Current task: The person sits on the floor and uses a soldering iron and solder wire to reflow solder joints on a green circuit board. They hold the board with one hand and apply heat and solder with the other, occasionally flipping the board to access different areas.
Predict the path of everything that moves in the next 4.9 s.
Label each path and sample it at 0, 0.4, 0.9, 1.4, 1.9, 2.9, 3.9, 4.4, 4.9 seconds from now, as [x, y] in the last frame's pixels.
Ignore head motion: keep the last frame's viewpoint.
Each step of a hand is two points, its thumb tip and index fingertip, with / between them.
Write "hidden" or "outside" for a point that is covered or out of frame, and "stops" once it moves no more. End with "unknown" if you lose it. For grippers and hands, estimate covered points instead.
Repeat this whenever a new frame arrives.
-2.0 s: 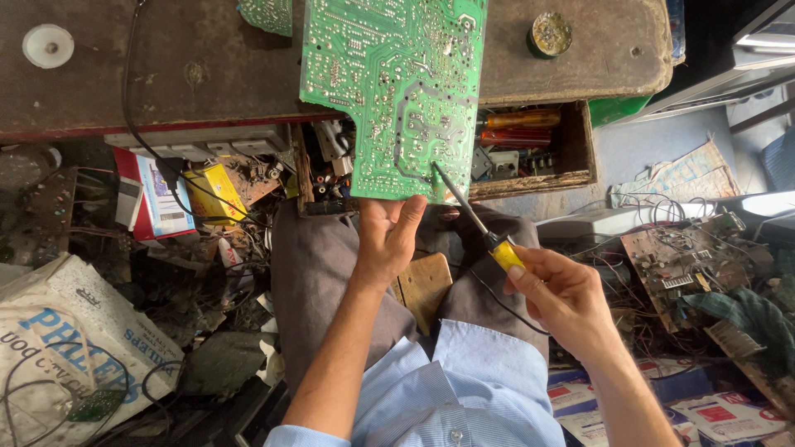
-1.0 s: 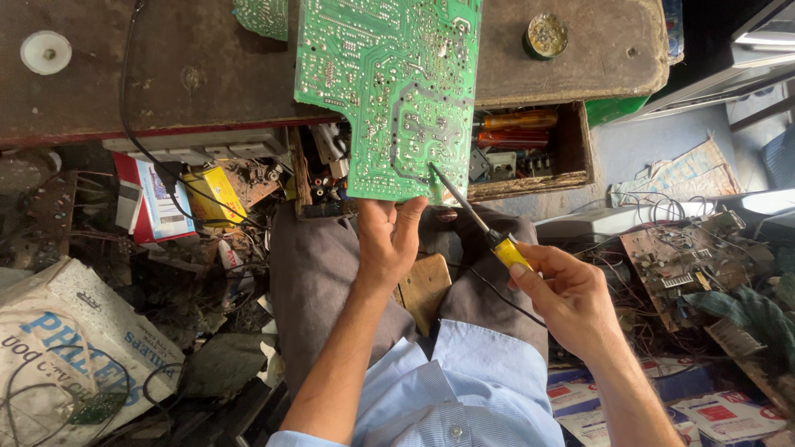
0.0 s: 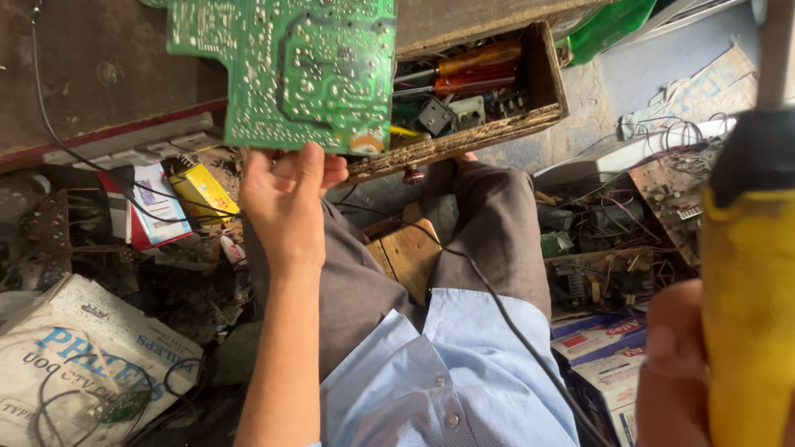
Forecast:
large green circuit board: [298, 43] [300, 54] [289, 59] [289, 59] [289, 59] [289, 59] outside [163, 36] [414, 184]
yellow-handled soldering iron: [758, 199] [735, 226] [675, 107] [705, 180] [674, 183] [556, 204] [452, 56] outside [675, 60]
small amber tester screwdriver: hidden hidden hidden hidden [407, 222] [344, 283] [246, 152] [164, 278] [295, 192]
wooden tool drawer: [416, 109] [416, 109] [401, 114] [406, 153] [404, 172] [412, 159] [405, 138] stops
left hand: [313, 144]/[302, 135] [280, 141]/[266, 120] [347, 189]/[344, 162] [348, 252]/[355, 243] [379, 235]/[372, 217] [336, 292]/[335, 277] [225, 111]/[225, 97] [161, 177]/[148, 145] [277, 153]/[326, 132]
right hand: [715, 241]/[607, 265] [707, 280]/[605, 274] [669, 240]/[690, 166] [677, 225]/[714, 195] [655, 210]/[682, 185] [528, 232]/[520, 215] [386, 120]/[395, 84] [604, 115]/[577, 72] [605, 142]/[569, 152]

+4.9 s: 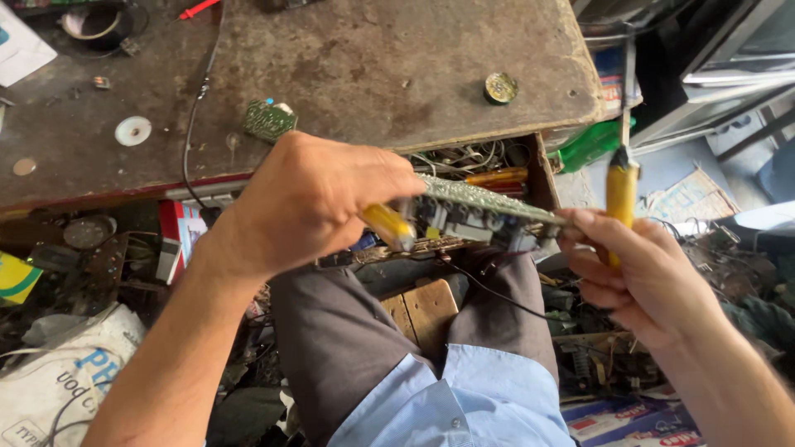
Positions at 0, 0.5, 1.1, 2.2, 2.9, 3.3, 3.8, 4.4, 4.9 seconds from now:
large green circuit board: [472, 209] [455, 176] [480, 153] [500, 153] [455, 169] [447, 163] [443, 167] [387, 200] [356, 230]
yellow-handled soldering iron: [624, 164] [585, 136] [599, 110] [584, 113] [576, 143] [570, 138] [559, 141] [505, 198] [457, 215]
small amber tester screwdriver: [383, 221] [372, 144] [446, 163] [446, 177] [388, 174] [418, 243] [413, 219] [329, 248] [287, 277]
left hand: [377, 194]/[415, 182] [380, 144]/[408, 142] [449, 139]/[454, 113] [468, 142]/[455, 121] [448, 193]/[415, 160] [454, 235]/[435, 209] [443, 205]/[419, 190] [366, 223]/[342, 221] [323, 255]/[290, 254]
right hand: [585, 212]/[562, 221] [553, 167]/[544, 185] [543, 143]/[544, 156] [530, 141]/[525, 156] [525, 173]/[520, 175] [516, 171]/[512, 175] [506, 175]/[504, 175] [450, 237]/[455, 226] [407, 279]/[419, 260]

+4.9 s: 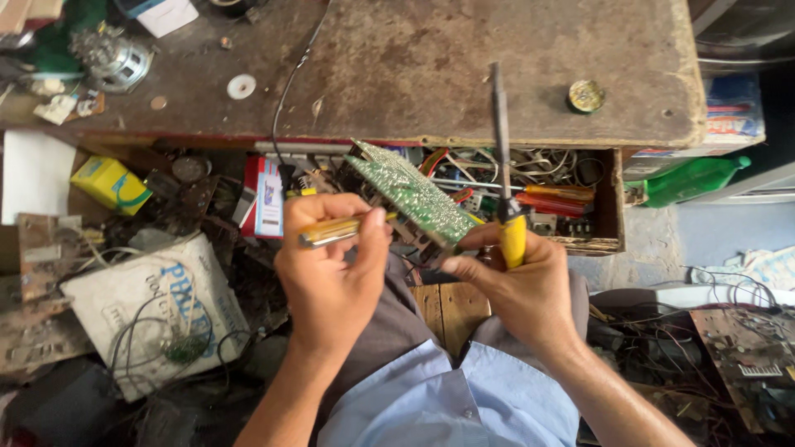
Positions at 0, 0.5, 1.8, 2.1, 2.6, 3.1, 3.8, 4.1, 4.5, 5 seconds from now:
large green circuit board: [410, 199] [385, 222] [405, 222] [403, 222] [401, 220] [399, 219] [394, 219] [394, 218] [405, 216] [399, 177]
yellow-handled soldering iron: [511, 214] [404, 257] [500, 293] [481, 298] [475, 289] [469, 294] [476, 295] [477, 293] [472, 256] [491, 150]
small amber tester screwdriver: [342, 228] [264, 283] [319, 303] [325, 304] [327, 309] [327, 311] [328, 315] [340, 314] [347, 311] [361, 236]
left hand: [376, 217]/[348, 208] [292, 272]/[273, 265] [342, 296]/[323, 291] [347, 298]/[328, 292] [351, 300]/[332, 295] [351, 300]/[328, 297] [354, 298]/[331, 298] [361, 298]/[341, 293] [371, 292]/[346, 286] [387, 221]/[358, 215]
right hand: [447, 262]/[464, 249] [369, 324]/[402, 290] [525, 318]/[521, 286] [512, 318]/[500, 288] [504, 307]/[496, 282] [497, 314]/[487, 283] [506, 315]/[498, 287] [507, 313]/[500, 284] [463, 318]/[475, 280] [453, 207]/[471, 189]

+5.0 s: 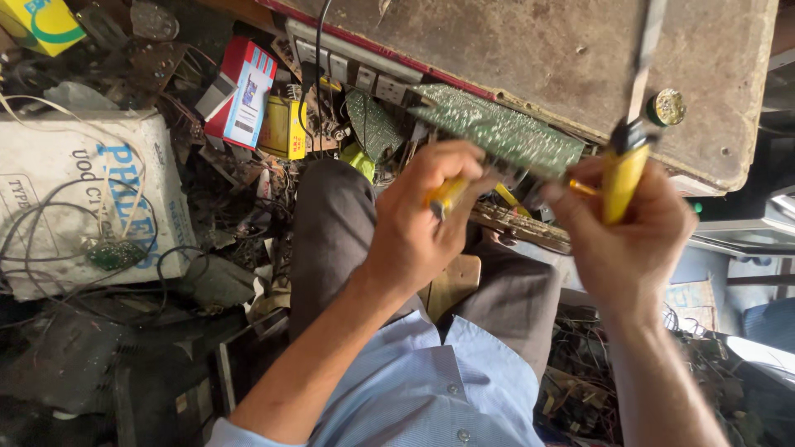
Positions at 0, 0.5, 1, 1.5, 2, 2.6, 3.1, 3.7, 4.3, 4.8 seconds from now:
large green circuit board: [499, 134] [495, 128] [483, 124] [471, 125] [478, 124] [500, 136] [496, 139] [480, 173] stops
yellow-handled soldering iron: [630, 140] [667, 87] [647, 106] [619, 115] [636, 104] [639, 106] [642, 114] [590, 247] [566, 234] [561, 237]
small amber tester screwdriver: [452, 192] [448, 200] [461, 219] [440, 197] [440, 200] [460, 144] [454, 154] [399, 271] [402, 285] [402, 286]
left hand: [483, 183]/[465, 168] [484, 191]/[464, 174] [492, 202]/[478, 190] [468, 184]/[448, 175] [472, 193]/[446, 177] [503, 143]/[482, 127] [492, 158]/[478, 141] [431, 257]/[413, 248] [433, 271]/[416, 264] [435, 275]/[419, 265]
right hand: [551, 188]/[579, 175] [575, 133]/[608, 138] [562, 135]/[598, 142] [542, 138]/[588, 152] [552, 137]/[599, 156] [549, 149]/[593, 164] [553, 175]/[599, 164] [621, 281]/[626, 244] [598, 255]/[592, 226] [596, 257]/[586, 228]

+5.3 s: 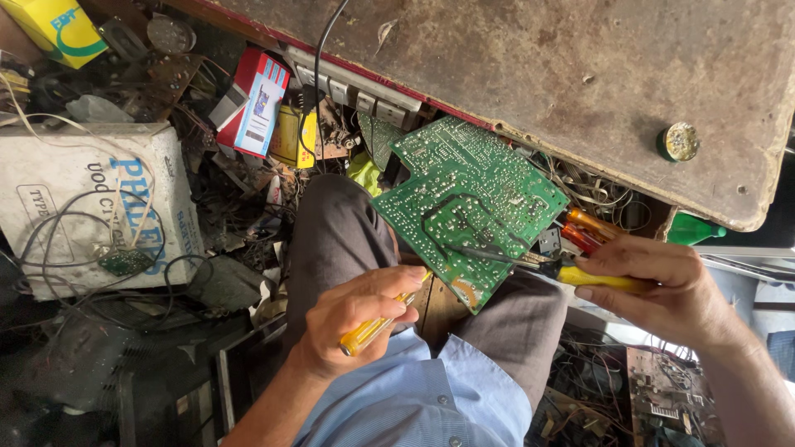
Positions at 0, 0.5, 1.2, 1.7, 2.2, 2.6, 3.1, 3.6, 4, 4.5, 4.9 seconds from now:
large green circuit board: [472, 206] [472, 206] [468, 205] [464, 206] [460, 207] [459, 206] [457, 206] [456, 208] [452, 225] [470, 220] [499, 191]
yellow-handled soldering iron: [554, 271] [554, 271] [552, 269] [548, 268] [535, 281] [539, 291] [535, 295] [531, 297] [511, 314] [541, 284] [636, 261]
small amber tester screwdriver: [379, 320] [377, 317] [379, 307] [375, 300] [369, 304] [365, 303] [364, 305] [366, 306] [362, 290] [401, 291] [343, 169]
left hand: [417, 307]/[395, 301] [412, 304]/[394, 300] [408, 297]/[394, 289] [401, 293]/[387, 281] [397, 297]/[382, 284] [395, 295]/[378, 283] [394, 295]/[377, 283] [395, 296]/[376, 283] [384, 280]/[376, 264] [421, 289]/[404, 273] [370, 163]/[330, 118]
right hand: [590, 298]/[582, 268] [590, 298]/[579, 270] [588, 295]/[581, 270] [581, 295]/[575, 269] [566, 307]/[563, 281] [565, 316]/[566, 290] [564, 323]/[557, 297] [559, 323]/[556, 302] [553, 337]/[543, 311] [495, 338]/[521, 309] [564, 273]/[594, 274]

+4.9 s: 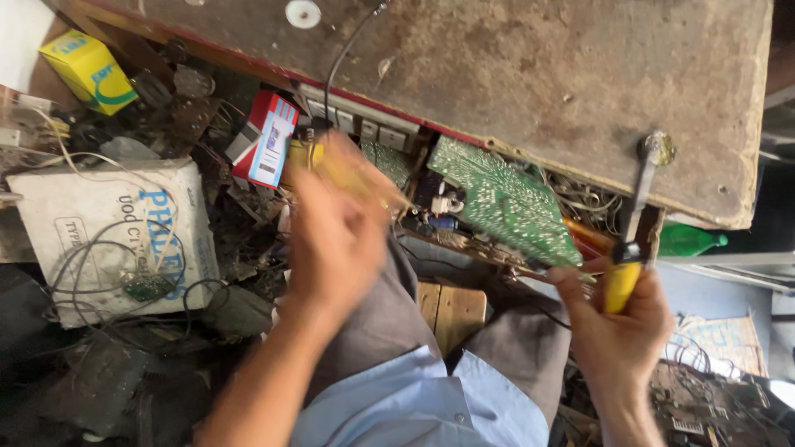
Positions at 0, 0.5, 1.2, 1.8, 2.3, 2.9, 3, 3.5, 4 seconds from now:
large green circuit board: [497, 205] [520, 185] [501, 193] [475, 233] [463, 233] stops
yellow-handled soldering iron: [627, 258] [716, 184] [636, 208] [628, 282] [558, 325] [550, 328] [548, 327] [545, 327] [548, 334]
small amber tester screwdriver: [354, 178] outside [278, 36] [278, 36] hidden hidden hidden hidden hidden
left hand: [377, 176]/[341, 139] [316, 13]/outside [521, 237]/[499, 213] [461, 299]/[450, 279] [438, 302]/[436, 287] [440, 308]/[438, 276] stops
right hand: [562, 275]/[590, 274] [615, 205]/[654, 207] [554, 228]/[601, 238] [612, 315]/[634, 298] [581, 354]/[582, 320] [575, 353]/[578, 324] [574, 352]/[576, 324] [570, 351]/[568, 324] [580, 368]/[576, 342]

